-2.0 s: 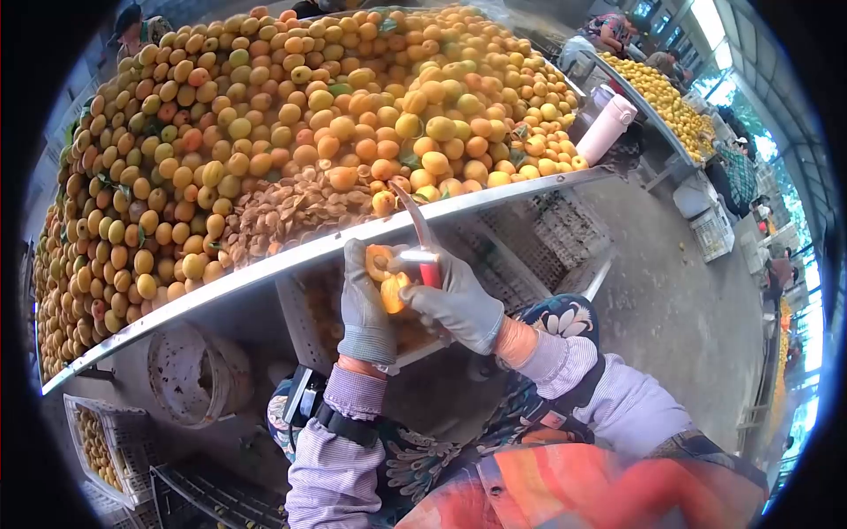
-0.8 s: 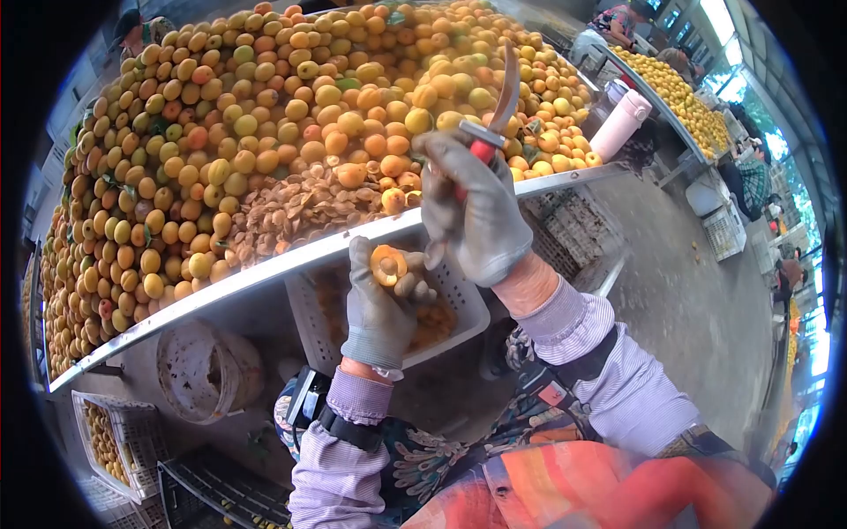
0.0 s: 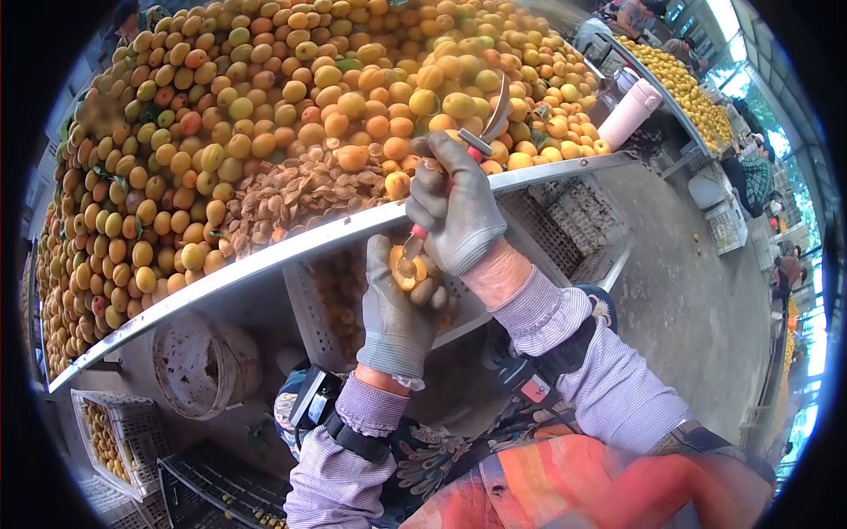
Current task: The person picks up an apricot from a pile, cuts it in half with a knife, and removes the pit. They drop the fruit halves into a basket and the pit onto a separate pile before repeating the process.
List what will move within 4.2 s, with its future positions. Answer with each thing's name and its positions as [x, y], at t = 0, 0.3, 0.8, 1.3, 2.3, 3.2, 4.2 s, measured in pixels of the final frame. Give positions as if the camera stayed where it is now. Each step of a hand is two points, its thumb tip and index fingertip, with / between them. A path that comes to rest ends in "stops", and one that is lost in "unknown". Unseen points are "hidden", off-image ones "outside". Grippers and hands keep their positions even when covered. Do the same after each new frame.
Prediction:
red-handled curved knife: [475, 145] [468, 157] [499, 146] [566, 132] [578, 141] [522, 150] [440, 269]
apricot half with pit: [408, 268] [414, 269] [437, 247] [335, 183] hidden hidden hidden
orange-yellow apricot: hidden hidden hidden hidden hidden [456, 142] [413, 270]
left hand: [368, 238]/[415, 246] [386, 240]/[427, 256] [431, 243]/[445, 257] [375, 184]/[367, 193] [428, 106]/[405, 87] [460, 145]/[438, 114] [412, 284]/[415, 243]
right hand: [438, 135]/[420, 146] [439, 146]/[422, 157] [465, 138]/[446, 146] [548, 116]/[532, 117] [563, 128]/[551, 131] [505, 167]/[502, 180] [448, 302]/[448, 299]

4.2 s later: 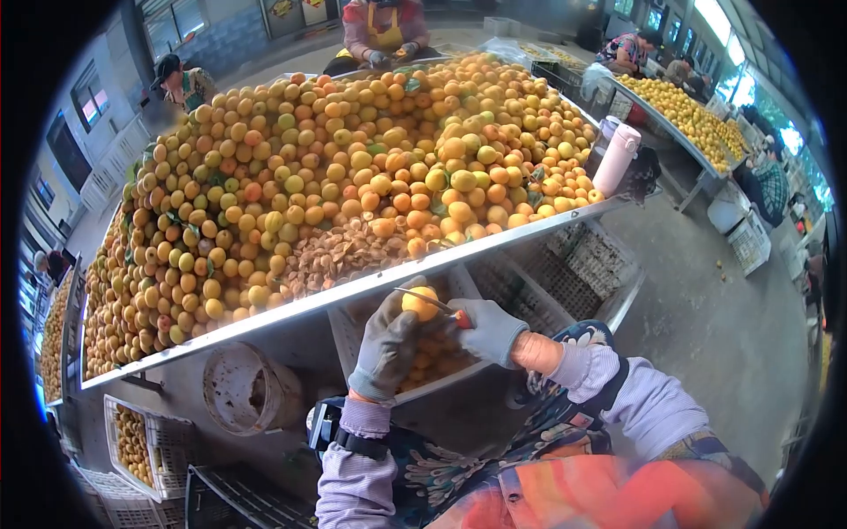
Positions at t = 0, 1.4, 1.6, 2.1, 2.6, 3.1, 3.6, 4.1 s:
red-handled curved knife: [443, 307] [465, 316] [461, 314] [451, 307] [447, 309] [442, 311] [442, 317] [445, 325]
orange-yellow apricot: [420, 304] [437, 310] [432, 305] [424, 299] [423, 302] [423, 297] [426, 304] [430, 310]
left hand: [416, 311]/[423, 288] [448, 318]/[436, 283] [445, 318]/[430, 281] [440, 311]/[429, 280] [437, 308]/[429, 290] [423, 300]/[427, 290] [426, 299]/[431, 295] [435, 301]/[438, 299]
right hand: [449, 330]/[450, 329] [468, 331]/[470, 329] [463, 331]/[464, 325] [452, 327]/[451, 320] [447, 330]/[445, 323] [438, 330]/[438, 327] [437, 332]/[438, 327] [438, 349]/[437, 355]

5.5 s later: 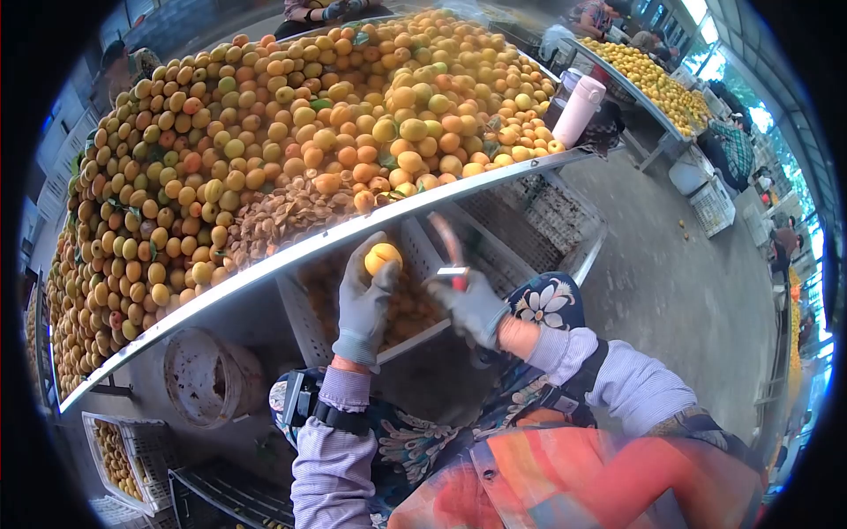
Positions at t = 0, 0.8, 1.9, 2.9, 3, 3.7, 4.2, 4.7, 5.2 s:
red-handled curved knife: [455, 266] [392, 232] [442, 173] [426, 186] [434, 182] [495, 171] [509, 167] [490, 178] [481, 180]
orange-yellow apricot: [383, 261] [364, 257] [384, 285] [396, 286] [403, 284] [296, 209] hidden hidden hidden
left hand: [392, 261]/[386, 243] [367, 257]/[369, 252] [351, 256]/[398, 265] [363, 256]/[406, 269] [377, 258]/[410, 266] [314, 193]/[310, 193] [308, 161]/[302, 167] [338, 156]/[323, 129] [334, 136]/[325, 118]
right hand: [428, 281]/[425, 282] [372, 241]/[370, 251] [405, 165]/[387, 194] [400, 178]/[396, 201] [410, 171]/[403, 193] [477, 160]/[468, 172] [491, 159]/[482, 176] [470, 176]/[462, 190] [462, 182]/[453, 193]

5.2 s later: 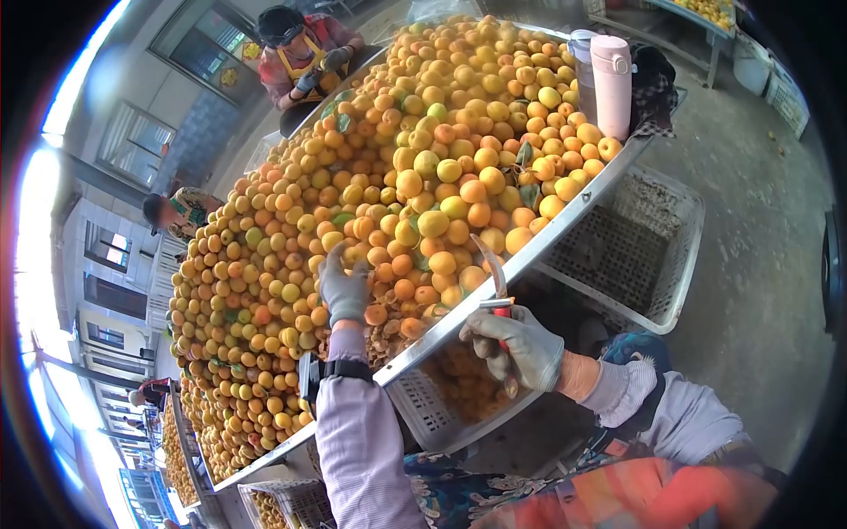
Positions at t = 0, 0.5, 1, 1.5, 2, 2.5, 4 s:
red-handled curved knife: [500, 304] [518, 314] [467, 435] [499, 381] [478, 417] [471, 410] [485, 406]
yellow apricot: [353, 259] [482, 409] [490, 442] [483, 452] [439, 432] [439, 422] [431, 427]
left hand: [360, 263]/[345, 246] [492, 417]/[484, 385] [496, 452]/[496, 426] [493, 464]/[484, 429] [453, 446]/[438, 414] [452, 435]/[437, 403] [439, 442]/[440, 402]
right hand: [476, 321]/[471, 335] [488, 325]/[469, 344] [432, 455]/[430, 460] [476, 374]/[462, 404] [476, 440]/[487, 435] [476, 430]/[488, 424] [485, 419]/[482, 407]

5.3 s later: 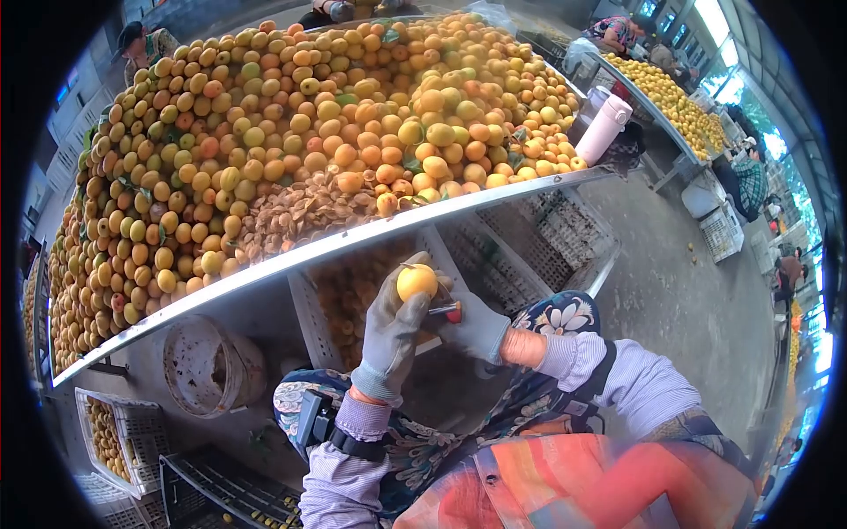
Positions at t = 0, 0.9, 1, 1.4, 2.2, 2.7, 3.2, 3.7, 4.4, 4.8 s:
red-handled curved knife: [443, 304] [463, 301] [464, 302] [467, 311] [443, 318] [448, 318] [440, 318] [451, 321] [426, 273] [418, 268]
yellow apricot: [417, 283] [435, 295] [434, 292] [437, 296] [414, 293] [422, 292] [425, 301] [434, 300] [404, 292] hidden
left hand: [429, 292]/[424, 261] [449, 302]/[440, 269] [448, 297]/[438, 266] [451, 301]/[447, 269] [434, 286]/[432, 285] [441, 292]/[439, 281] [446, 299]/[440, 284] [450, 300]/[453, 285] [388, 280]/[400, 280] [400, 281]/[395, 278]
right hand: [430, 323]/[422, 315] [460, 319]/[462, 318] [455, 324]/[456, 325] [454, 332]/[450, 329] [431, 336]/[432, 339] [438, 352]/[437, 352] [440, 353]/[434, 352] [446, 364]/[438, 365] [408, 281]/[413, 281] [401, 277]/[411, 282]

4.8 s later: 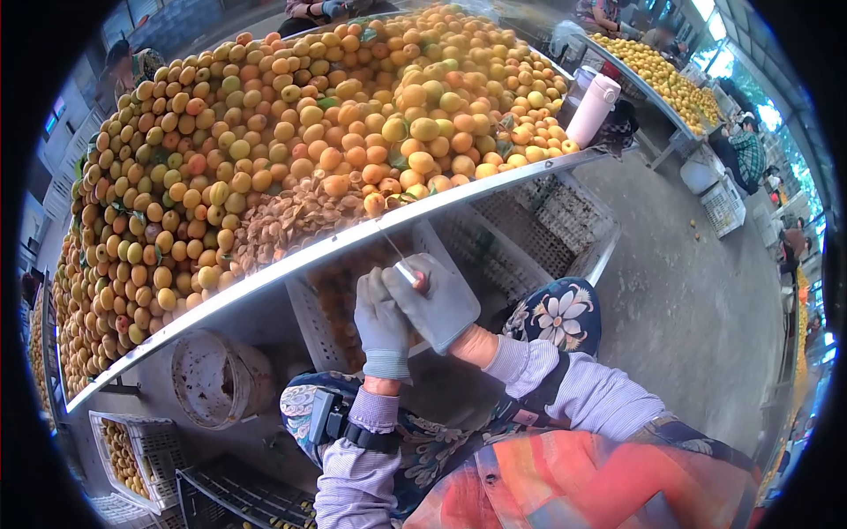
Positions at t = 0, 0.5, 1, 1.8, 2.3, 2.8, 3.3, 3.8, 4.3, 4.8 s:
red-handled curved knife: [406, 267] [383, 288] [383, 319] [432, 230] [432, 243] [473, 212] [462, 215] [485, 220] [478, 217] [487, 238]
yellow apricot: hidden hidden hidden [412, 269] [399, 286] [430, 305] [429, 306] [441, 311] [439, 312] [451, 312]
left hand: [392, 281]/[387, 278] [385, 281]/[397, 280] [387, 289]/[413, 305] [401, 288]/[373, 260] [418, 293]/[392, 265] [451, 318]/[441, 287] [443, 311]/[437, 295] [457, 319]/[451, 297] [452, 314]/[446, 298] [464, 319]/[459, 298]
right hand: [390, 278]/[401, 281] [378, 296]/[397, 287] [386, 313]/[396, 300] [409, 234]/[397, 252] [410, 253]/[406, 255] [434, 217]/[419, 234] [420, 225]/[412, 241] [463, 207]/[451, 224] [452, 215]/[447, 228] [468, 224]/[460, 236]

